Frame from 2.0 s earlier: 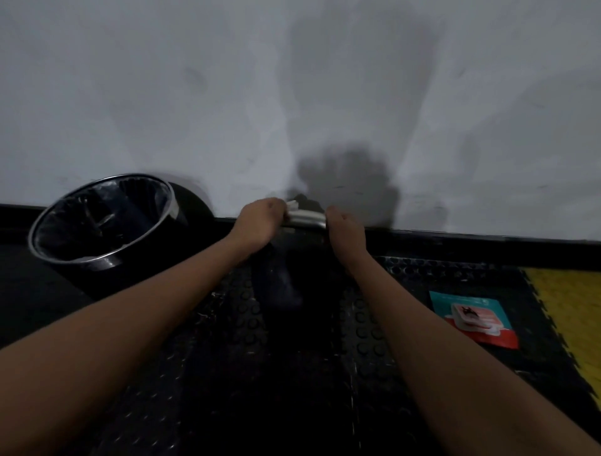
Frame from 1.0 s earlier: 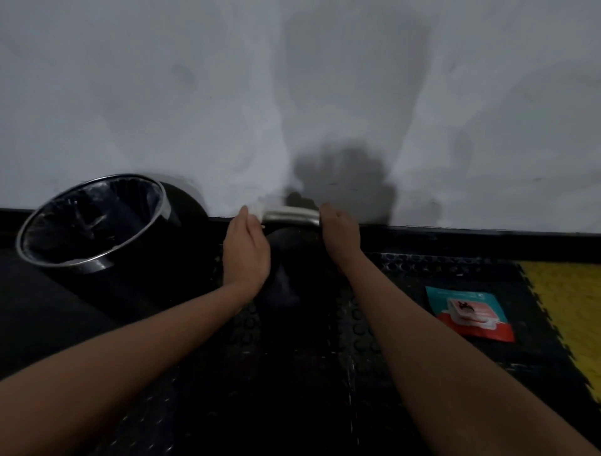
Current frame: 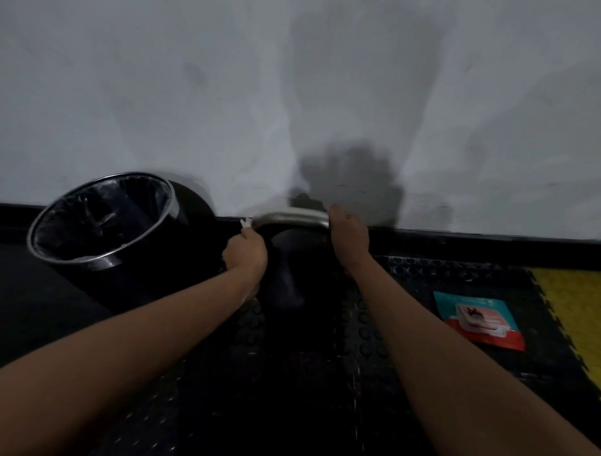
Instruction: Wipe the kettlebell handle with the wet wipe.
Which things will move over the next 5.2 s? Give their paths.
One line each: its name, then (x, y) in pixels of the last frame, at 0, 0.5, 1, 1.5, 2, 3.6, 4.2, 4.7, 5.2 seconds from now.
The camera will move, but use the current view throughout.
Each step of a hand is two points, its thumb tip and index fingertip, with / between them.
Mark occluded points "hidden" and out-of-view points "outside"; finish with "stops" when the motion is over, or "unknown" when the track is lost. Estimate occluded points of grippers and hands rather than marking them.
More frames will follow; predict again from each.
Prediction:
white wet wipe: (246, 224) (264, 217) (285, 210) (297, 220) (270, 235) (297, 208) (297, 212) (297, 215) (252, 238)
left hand: (241, 233)/(248, 243) (251, 217)/(260, 222) (283, 182)/(291, 209) (299, 185)/(295, 207) (261, 180)/(276, 217) (290, 196)/(285, 192) (264, 198)/(272, 218) (288, 217)/(291, 207) (262, 244)/(254, 236)

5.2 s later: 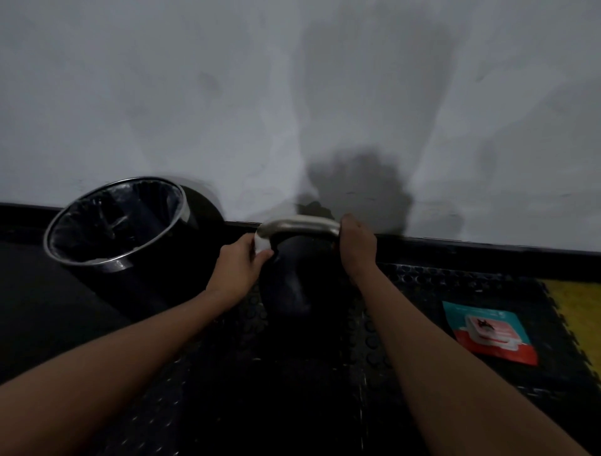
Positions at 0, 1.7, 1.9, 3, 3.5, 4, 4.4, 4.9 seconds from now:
white wet wipe: (261, 244) (281, 239) (274, 249) (282, 243) stops
left hand: (271, 249)/(263, 241) (273, 172)/(282, 224) (267, 193)/(291, 244) (288, 174)/(289, 231) unknown

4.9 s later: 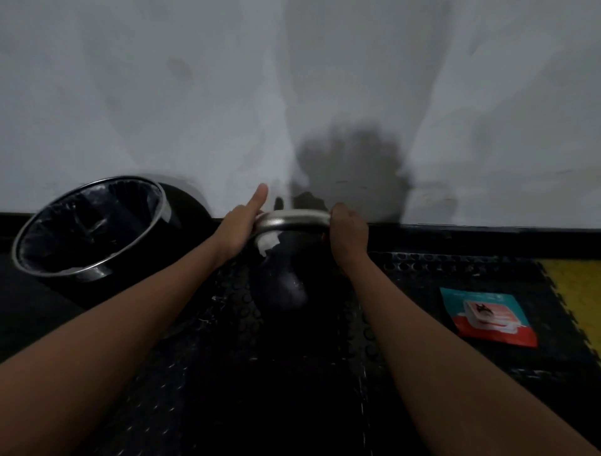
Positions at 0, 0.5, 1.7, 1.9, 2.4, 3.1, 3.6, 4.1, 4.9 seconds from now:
white wet wipe: (268, 242) (272, 239) (268, 241) (272, 239) (289, 209) (263, 223) (251, 242) (253, 247) (251, 250)
left hand: (266, 184)/(279, 227) (276, 176)/(286, 224) (266, 184)/(281, 230) (279, 171)/(280, 229) (284, 194)/(256, 219) (261, 233)/(258, 218) (260, 240)/(251, 233) (260, 241)/(253, 235) (267, 247)/(258, 250)

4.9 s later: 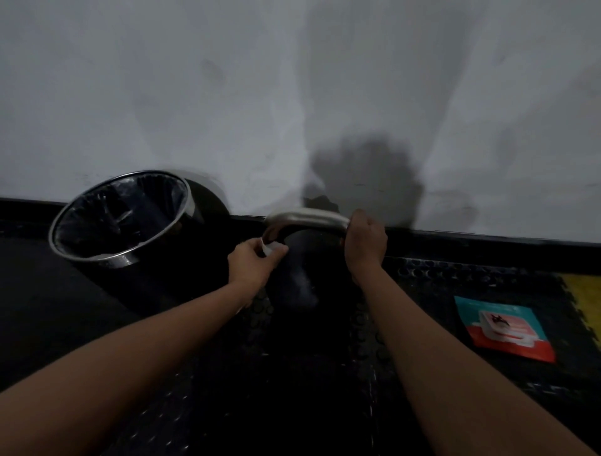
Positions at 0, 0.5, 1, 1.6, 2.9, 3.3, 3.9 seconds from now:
white wet wipe: (269, 247) (271, 243) (268, 227) (279, 238) (278, 238) (281, 236) (285, 232)
left hand: (285, 245)/(275, 247) (287, 245)/(277, 241) (283, 243)/(279, 230) (275, 176)/(291, 237) (281, 190)/(284, 239) (322, 191)/(310, 218) (304, 185)/(299, 228)

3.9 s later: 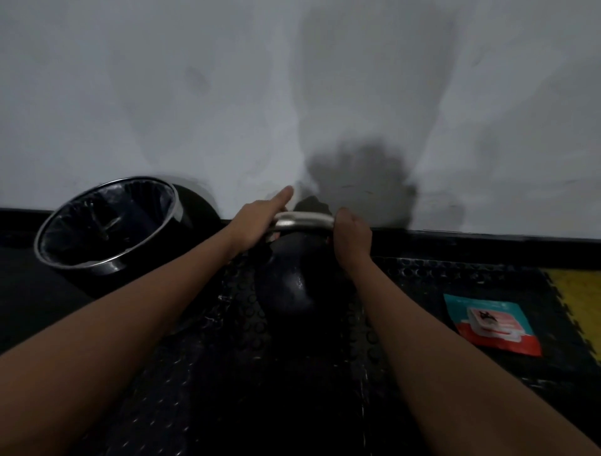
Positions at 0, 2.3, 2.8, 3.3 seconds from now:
white wet wipe: (272, 235) (277, 212) (276, 211) (286, 212)
left hand: (289, 187)/(286, 231) (276, 166)/(292, 208) (274, 171)/(291, 208) (285, 175)/(297, 199)

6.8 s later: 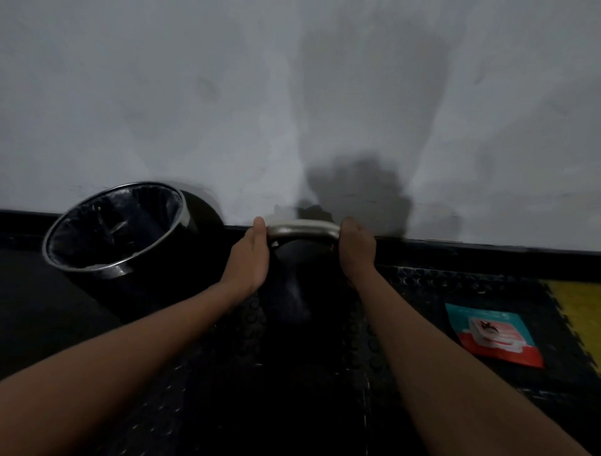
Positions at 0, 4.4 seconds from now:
white wet wipe: (274, 244) (284, 221)
left hand: (260, 219)/(269, 233) (298, 217)/(288, 234)

